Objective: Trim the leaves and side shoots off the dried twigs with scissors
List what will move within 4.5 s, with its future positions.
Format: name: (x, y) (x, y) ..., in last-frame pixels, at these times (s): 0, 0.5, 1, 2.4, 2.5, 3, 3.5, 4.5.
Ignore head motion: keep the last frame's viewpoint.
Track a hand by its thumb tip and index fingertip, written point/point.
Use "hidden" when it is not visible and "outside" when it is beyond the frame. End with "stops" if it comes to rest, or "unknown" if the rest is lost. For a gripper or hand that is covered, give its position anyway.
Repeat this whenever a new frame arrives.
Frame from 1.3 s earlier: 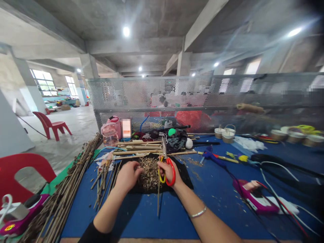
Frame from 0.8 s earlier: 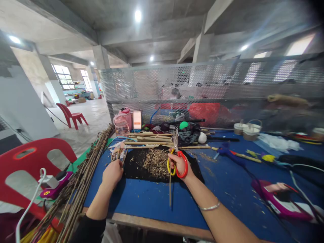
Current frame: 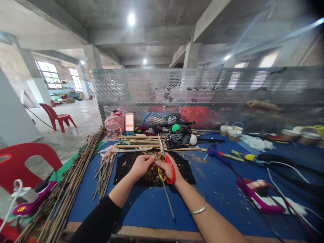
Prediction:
red and yellow handled scissors: (165, 159) (160, 159) (157, 164) (157, 166) stops
thin dried twig: (166, 190) (152, 191) (153, 191) stops
left hand: (155, 156)/(156, 163) (152, 158)/(153, 159) (152, 159)/(152, 160) (153, 162)/(151, 162) (153, 162)/(152, 161) (153, 162)/(153, 161) (152, 160)/(153, 159) (154, 163)/(155, 164)
right hand: (156, 161)/(159, 154) (155, 159)/(154, 158) (150, 170)/(153, 159) (149, 168)/(153, 166) (149, 170)/(153, 164) (148, 169)/(151, 161) (149, 167)/(149, 163) (149, 169)/(152, 162)

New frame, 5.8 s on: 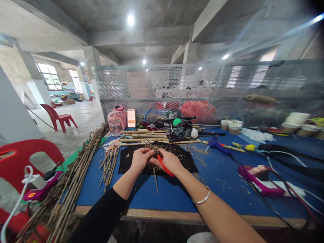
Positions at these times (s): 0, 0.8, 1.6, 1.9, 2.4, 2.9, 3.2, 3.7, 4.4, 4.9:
thin dried twig: (155, 175) (155, 174) (155, 174) (156, 174) (156, 175) (153, 171) (154, 171) (153, 169) (152, 168) (156, 175)
right hand: (152, 160)/(157, 153) (153, 157)/(156, 156) (152, 158)/(157, 156) (152, 160)/(156, 153) (151, 160)/(154, 154) (151, 159)/(156, 154) (153, 160)/(156, 154) (155, 157)/(160, 149) (153, 155)/(157, 147) (151, 161)/(154, 153)

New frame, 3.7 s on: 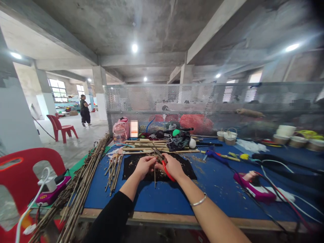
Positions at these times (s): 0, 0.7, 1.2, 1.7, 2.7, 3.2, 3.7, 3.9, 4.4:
thin dried twig: (155, 175) (155, 174) (158, 181) (158, 180) (157, 178) stops
right hand: (157, 164)/(161, 157) (156, 161)/(159, 154) (153, 167)/(156, 160) (154, 167)/(157, 163) (154, 167)/(158, 161) (154, 166)/(157, 162) (154, 166)/(157, 164) (152, 167)/(156, 162) (152, 166)/(156, 165)

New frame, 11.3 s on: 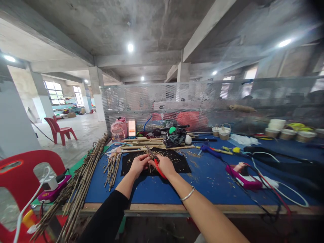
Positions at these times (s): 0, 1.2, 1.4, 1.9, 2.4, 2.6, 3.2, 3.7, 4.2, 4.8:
left hand: (151, 158)/(151, 155) (151, 157)/(149, 159) (151, 158)/(148, 159) (153, 160)/(153, 161) (152, 160)/(153, 160) (152, 160)/(153, 161) (152, 160)/(153, 160) (151, 159)/(152, 159) (146, 156)/(139, 150) (152, 158)/(152, 158)

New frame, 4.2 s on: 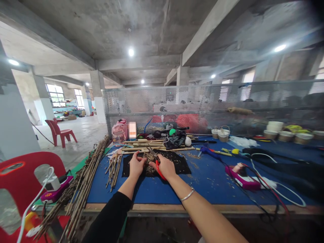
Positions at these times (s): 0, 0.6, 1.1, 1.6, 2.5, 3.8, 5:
left hand: (146, 157)/(140, 151) (152, 159)/(153, 159) (152, 158)/(152, 157) (152, 158)/(150, 158) (153, 160)/(153, 160) (152, 159)/(151, 158) (151, 157)/(152, 157)

